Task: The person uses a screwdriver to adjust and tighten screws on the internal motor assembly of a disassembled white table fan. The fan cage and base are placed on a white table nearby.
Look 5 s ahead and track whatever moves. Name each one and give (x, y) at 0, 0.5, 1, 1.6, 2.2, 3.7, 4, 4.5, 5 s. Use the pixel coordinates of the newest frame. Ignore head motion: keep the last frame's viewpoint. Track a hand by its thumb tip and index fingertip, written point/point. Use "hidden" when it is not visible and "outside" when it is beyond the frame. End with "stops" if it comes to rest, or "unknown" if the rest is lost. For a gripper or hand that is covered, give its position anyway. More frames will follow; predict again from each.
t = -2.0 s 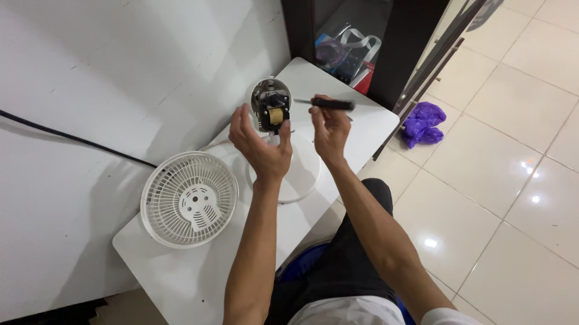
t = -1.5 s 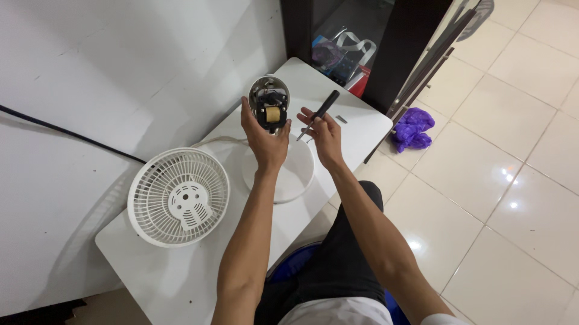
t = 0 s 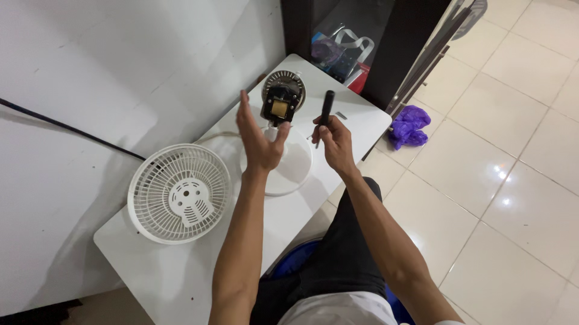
black-handled screwdriver: (326, 113) (297, 136) (288, 124) (292, 113) (294, 109) (298, 113) stops
left hand: (288, 123)/(243, 93) (294, 140)/(295, 121) (287, 134)/(280, 122) (290, 129)/(286, 113) (289, 125)/(286, 111) (300, 126)/(299, 105) (295, 126)/(298, 106) (297, 131)/(301, 112) (297, 127)/(298, 108)
right hand: (321, 125)/(315, 124) (302, 146)/(295, 136) (303, 115)/(287, 114) (303, 107)/(290, 102) (306, 104)/(288, 102) (302, 102)/(291, 105) (304, 105)/(288, 106) (301, 105)/(288, 109) (302, 105)/(291, 110)

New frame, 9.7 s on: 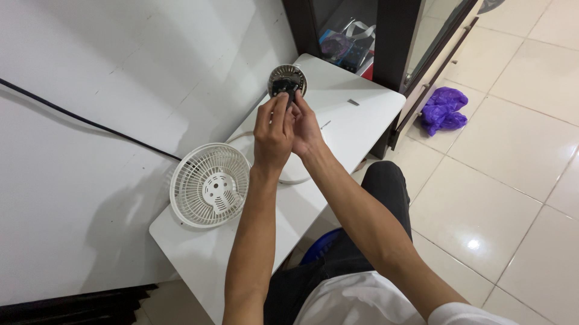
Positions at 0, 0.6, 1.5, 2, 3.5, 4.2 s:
black-handled screwdriver: (290, 99) (291, 99) (290, 101) (291, 104) hidden (337, 111)
left hand: (287, 110)/(285, 95) (287, 111)/(285, 94) (290, 111)/(283, 92) (289, 111)/(285, 95) (281, 107)/(271, 93) (271, 112)/(260, 98)
right hand: (300, 93)/(284, 98) (299, 92)/(283, 95) (299, 96)/(286, 95) (300, 94)/(285, 100) (281, 115)/(286, 96) (337, 118)/(341, 111)

